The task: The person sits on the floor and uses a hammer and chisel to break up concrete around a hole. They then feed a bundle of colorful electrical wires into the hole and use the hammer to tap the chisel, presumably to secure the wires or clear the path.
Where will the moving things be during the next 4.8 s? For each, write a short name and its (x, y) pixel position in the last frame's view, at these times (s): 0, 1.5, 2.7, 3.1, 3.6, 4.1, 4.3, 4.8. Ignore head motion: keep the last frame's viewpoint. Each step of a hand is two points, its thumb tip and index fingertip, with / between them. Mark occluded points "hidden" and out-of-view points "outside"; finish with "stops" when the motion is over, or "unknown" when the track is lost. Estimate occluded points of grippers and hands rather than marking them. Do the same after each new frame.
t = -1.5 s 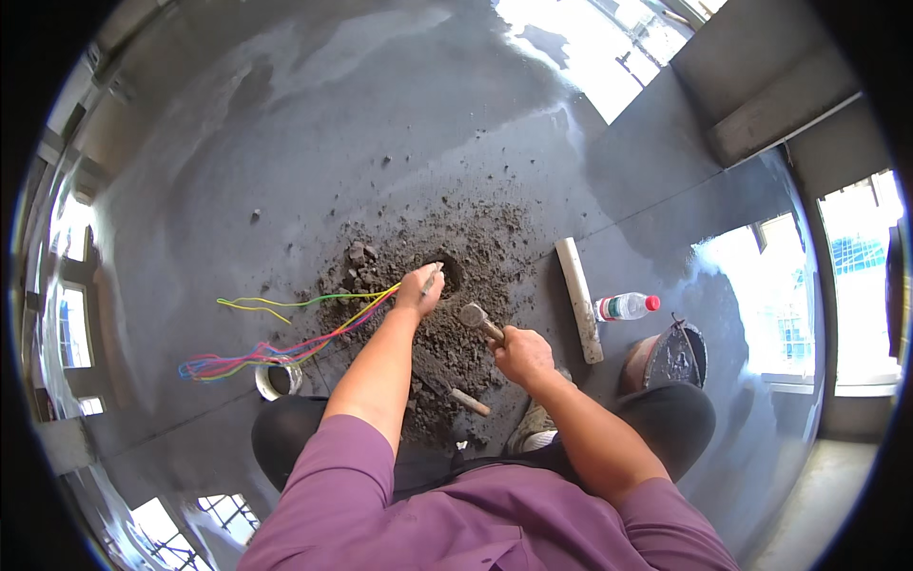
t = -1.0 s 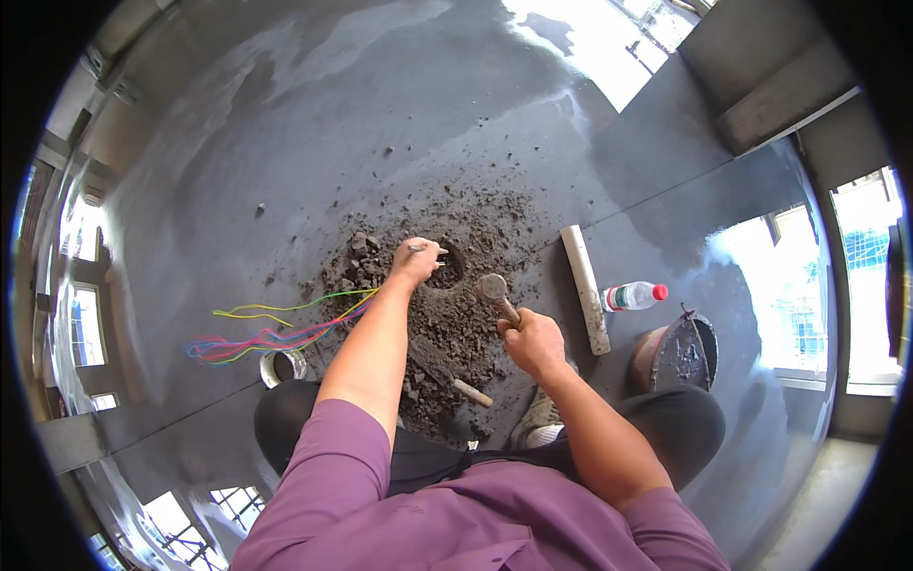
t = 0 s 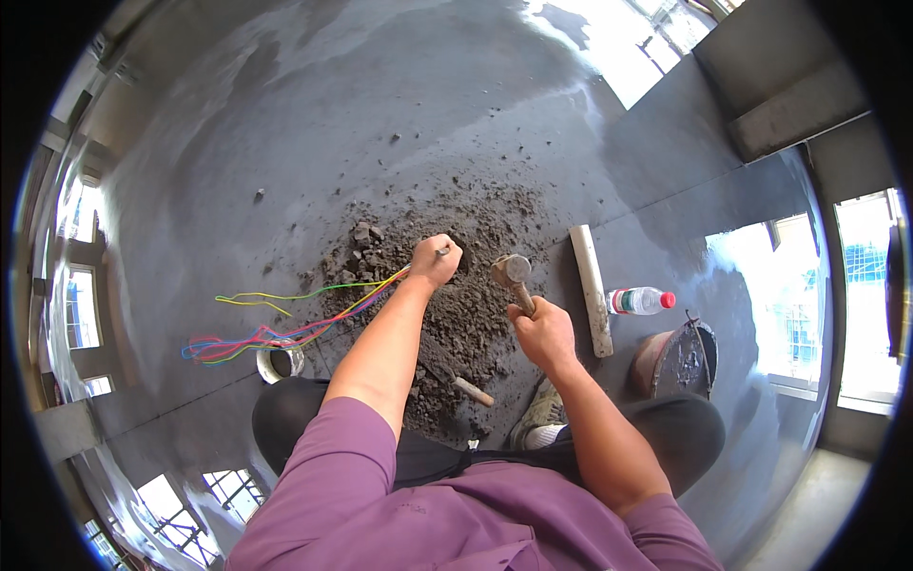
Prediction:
hammer with wooden handle: (524, 297) (538, 315) (570, 337) stops
steel chisel: (441, 253) (412, 241) (356, 351) (355, 328) (354, 303) (354, 263) stops
bundle of colorful wires: (307, 325) (307, 325) (307, 325) (324, 325) (314, 265) (314, 215) (318, 205) (316, 204)
left hand: (455, 245)/(453, 252) (428, 215)/(425, 228) (360, 358)/(350, 360) (366, 346)/(351, 327) (361, 264)/(355, 268) (356, 223)/(356, 224) (364, 218)/(355, 212) (365, 219)/(363, 214)
right hand: (514, 307)/(526, 317) (541, 336)/(549, 334) (441, 271)/(444, 262) (454, 250)/(443, 244) (452, 273)/(459, 260) (435, 282)/(432, 266) stops

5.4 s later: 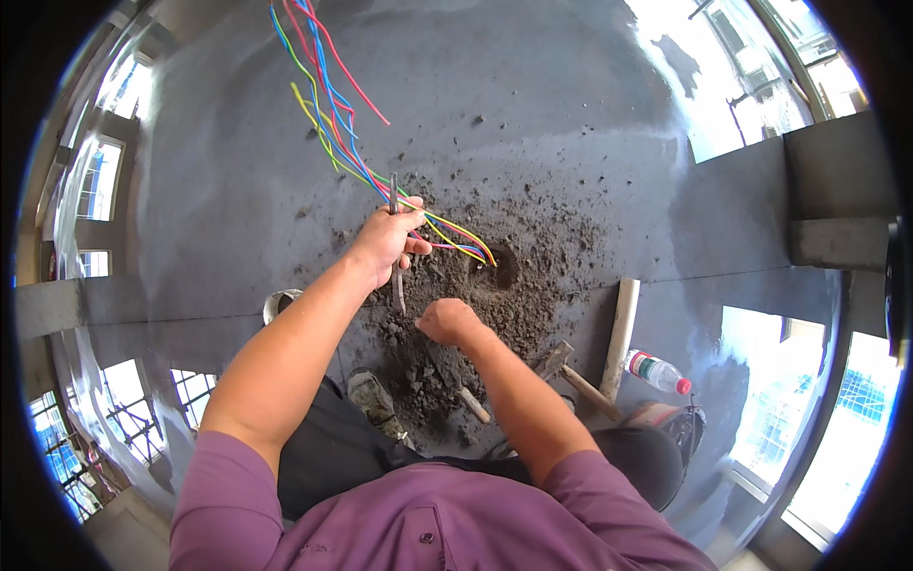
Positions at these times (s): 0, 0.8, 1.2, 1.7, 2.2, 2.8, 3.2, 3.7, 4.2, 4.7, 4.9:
steel chisel: (395, 247) (404, 244) (402, 245) (405, 245) (412, 244) (396, 243) (375, 195) hidden hidden hidden hidden
bundle of colorful wires: (368, 174) (378, 167) (376, 170) (378, 168) (391, 166) (375, 174) (333, 196) (312, 254) stops
short white PVC pipe sleeve: (281, 305) (281, 305) (281, 305) (281, 305) (281, 305) (281, 305) (281, 305) (281, 305) (293, 309) (270, 297) (204, 306)
left hand: (420, 211)/(420, 204) (432, 213)/(430, 204) (431, 214)/(430, 206) (432, 219)/(431, 209) (438, 218)/(439, 207) (422, 216)/(421, 224) (392, 214)/(381, 230) (303, 368)/(311, 362) (316, 324)/(264, 311) (277, 315)/(237, 291) (210, 343)/(178, 294)
right hand: (427, 311)/(437, 312) (463, 291)/(473, 294) (483, 290)/(496, 264) (467, 290)/(475, 267) (472, 299)/(476, 284) (420, 302)/(429, 295) (514, 259)/(518, 261) (521, 305)/(527, 303) (532, 324)/(539, 316) (475, 310)/(501, 257) (444, 289)/(472, 219)

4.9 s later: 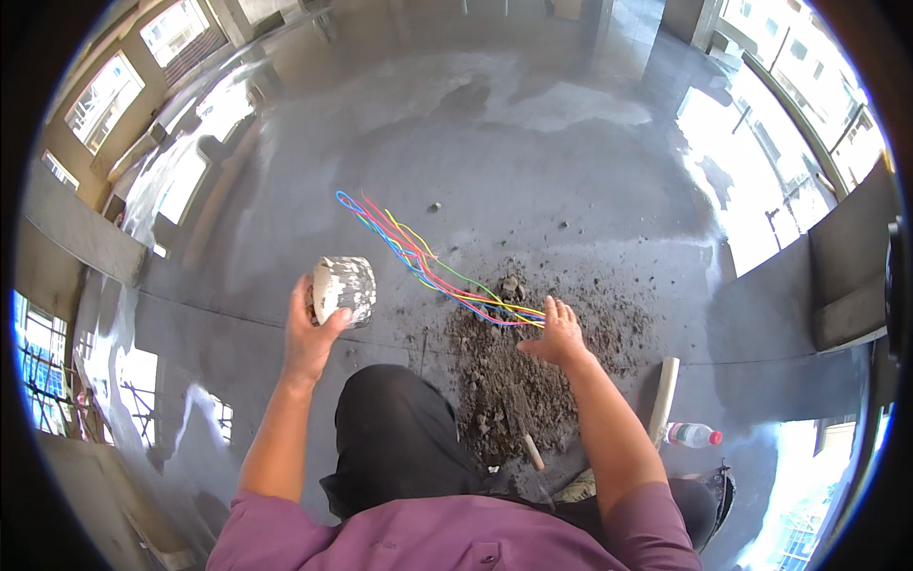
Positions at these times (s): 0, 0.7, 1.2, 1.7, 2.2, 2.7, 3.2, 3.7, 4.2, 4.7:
bundle of colorful wires: (444, 284) (439, 284) (505, 227) (499, 257) (537, 233) (574, 234) (593, 256) (605, 236) (595, 251) (602, 228)
short white PVC pipe sleeve: (344, 291) (352, 270) (315, 229) (468, 175) (540, 237) (567, 247) (634, 191) (625, 216) (632, 206) (611, 223)
left hand: (350, 314)/(318, 276) (346, 295)/(327, 253) (287, 251)/(305, 227) (483, 206)/(412, 130) (552, 250)/(538, 197) (556, 242)/(548, 183) (575, 235)/(594, 217) (610, 284)/(591, 189) (605, 266)/(605, 232) (601, 272)/(586, 200)
right hand: (522, 348)/(551, 296) (472, 318)/(478, 307) (481, 266)/(492, 260) (477, 297)/(497, 288) (540, 324)/(554, 279) (559, 299)/(615, 217) (612, 255)/(694, 171) (603, 297)/(690, 184) (612, 274)/(693, 183) (601, 273)/(661, 195)

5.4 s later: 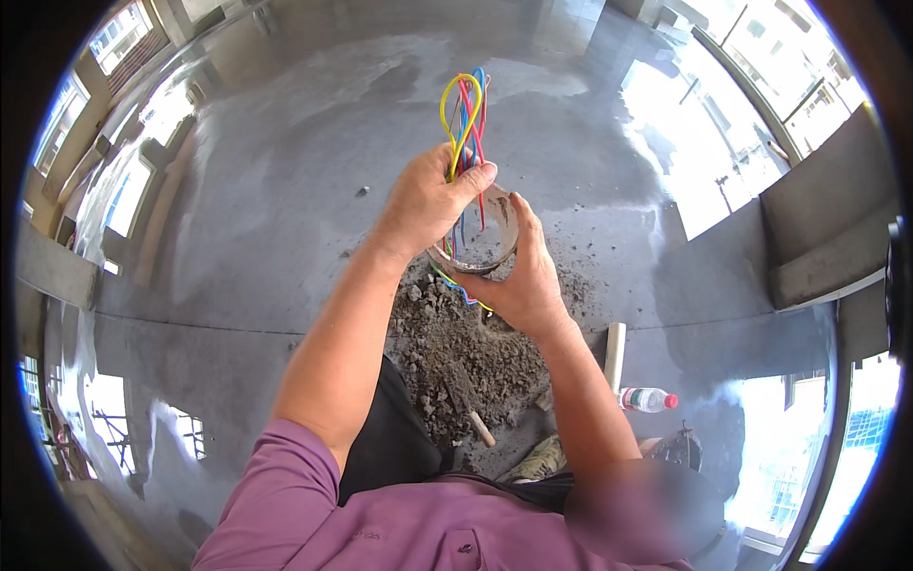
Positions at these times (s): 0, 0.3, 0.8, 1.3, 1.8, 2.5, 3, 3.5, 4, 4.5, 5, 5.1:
hammer with wooden handle: (545, 401) (545, 401) (545, 401) (545, 401) (545, 401) (545, 401) (545, 401) (545, 401) (545, 401) (564, 397) (501, 354) (490, 344)
bundle of colorful wires: (464, 178) (478, 178) (505, 194) (505, 194) (499, 189) (484, 181) (470, 178) (464, 175) (472, 173) (474, 182) (507, 169) (509, 168)
short white PVC pipe sleeve: (475, 231) (468, 257) (507, 306) (503, 307) (497, 307) hidden hidden (488, 303) (500, 308) stops
left hand: (498, 173)/(482, 181) (507, 169)/(501, 172) (534, 203)/(529, 213) (529, 204)/(521, 210) (523, 198)/(515, 205) (508, 181)/(502, 198) (495, 181)/(488, 194) (488, 173)/(488, 187) (497, 172)/(493, 184) (500, 177)/(493, 191) (530, 169)/(518, 190) (531, 170)/(519, 193)
right hand: (462, 274)/(521, 193) (466, 293)/(508, 225) (500, 328)/(541, 289) (489, 332)/(529, 301) (488, 332)/(518, 289) (490, 332)/(523, 292) (486, 325)/(512, 289) (475, 326)/(517, 284) (570, 356)/(587, 352) (558, 409)/(563, 411) (513, 371)/(529, 377) (506, 361)/(522, 369)

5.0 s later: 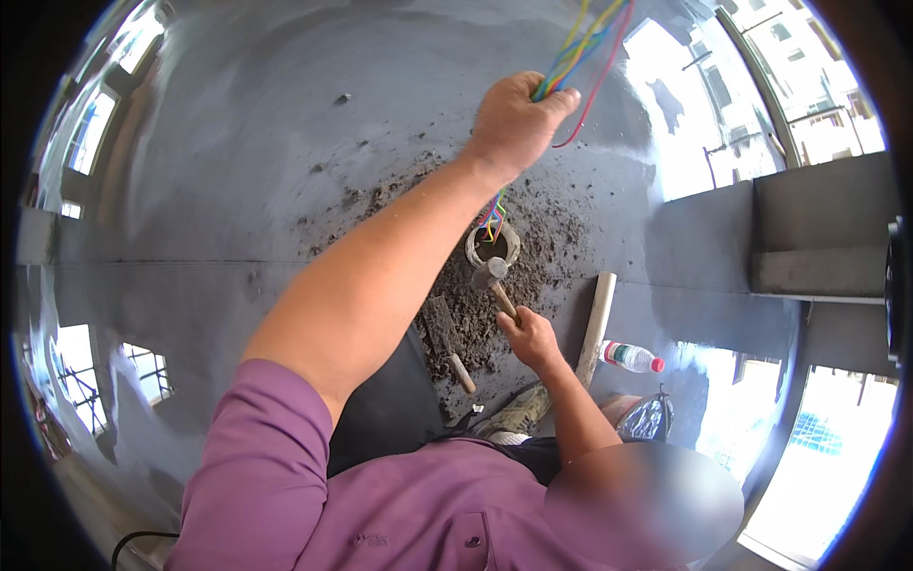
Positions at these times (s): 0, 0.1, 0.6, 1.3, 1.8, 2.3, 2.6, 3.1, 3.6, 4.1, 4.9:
hammer with wooden handle: (506, 303) (500, 291) (508, 280) (526, 309) (538, 342) (541, 322) stops
bundle of colorful wires: (549, 89) (558, 89) (563, 90) (543, 93) (515, 91) (503, 92) (504, 95) (497, 96) (473, 94) (506, 102) (529, 69)
short white PVC pipe sleeve: (492, 246) (492, 246) (492, 246) (492, 246) (492, 246) (493, 246) (498, 244) (495, 244) (493, 244) (493, 233) (527, 179)
left hand: (577, 95)/(559, 116) (579, 97)/(559, 119) (571, 87)/(553, 114) (567, 86)/(552, 112) (558, 85)/(546, 109) (555, 91)/(544, 112) (558, 94)/(547, 115) (556, 88)/(543, 110) (535, 90)/(530, 106) (558, 101)/(546, 114) (560, 79)/(550, 100)
right hand: (502, 315)/(517, 322) (496, 303)/(511, 313) (501, 285)/(509, 296) (521, 307)/(526, 327) (534, 310)/(556, 314) (510, 254)/(515, 246) (511, 255)/(517, 256) (508, 256)/(515, 257) (507, 257)/(514, 258) (511, 242)/(519, 246) (538, 180)/(530, 194)

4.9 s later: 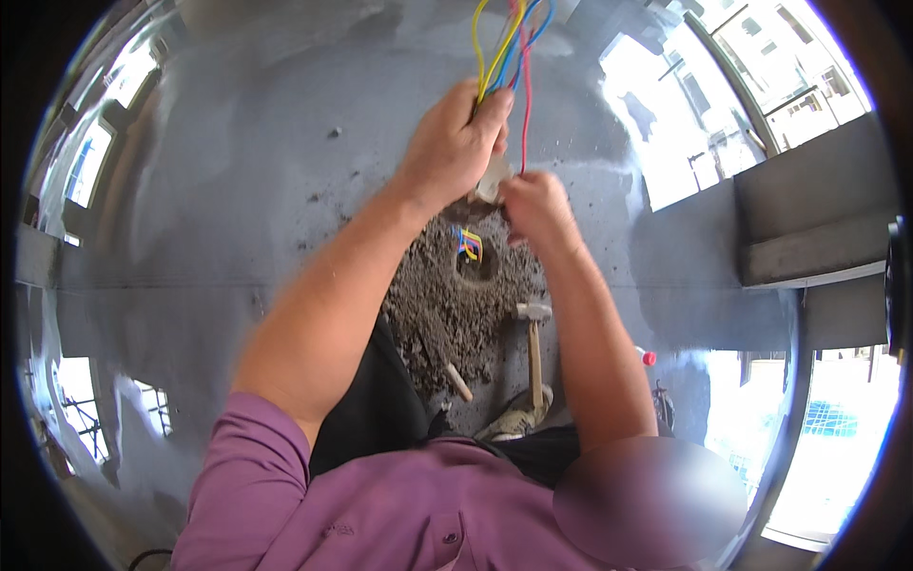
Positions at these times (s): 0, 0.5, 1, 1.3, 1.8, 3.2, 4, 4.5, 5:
hammer with wooden handle: (535, 350) (535, 350) (535, 350) (535, 350) (535, 350) (534, 343) (492, 314) (507, 331) (510, 354)
steel chisel: hidden hidden hidden hidden hidden hidden (505, 166) (485, 220) (476, 248)
bundle of colorful wires: (494, 93) (475, 119) (434, 131) (402, 159) (364, 176) (369, 192) stops
short white PVC pipe sleeve: (489, 183) (475, 185) (490, 19) (551, 5) (500, 373) (488, 387) stops
left hand: (507, 95)/(504, 115) (502, 120)/(481, 106) (374, 38)/(459, 48) (413, 64)/(410, 67) (336, 101)/(332, 108) (294, 308)/(296, 298) (533, 124)/(525, 138) (496, 197)/(493, 206) (474, 227)/(479, 236)
right hand: (506, 188)/(502, 203) (509, 176)/(511, 180) (548, 48)/(549, 63) (603, 53)/(590, 66) (510, 360)/(505, 356) (527, 351)/(530, 359) (497, 334)/(495, 332) (512, 336)/(513, 343) (516, 355)/(519, 361)

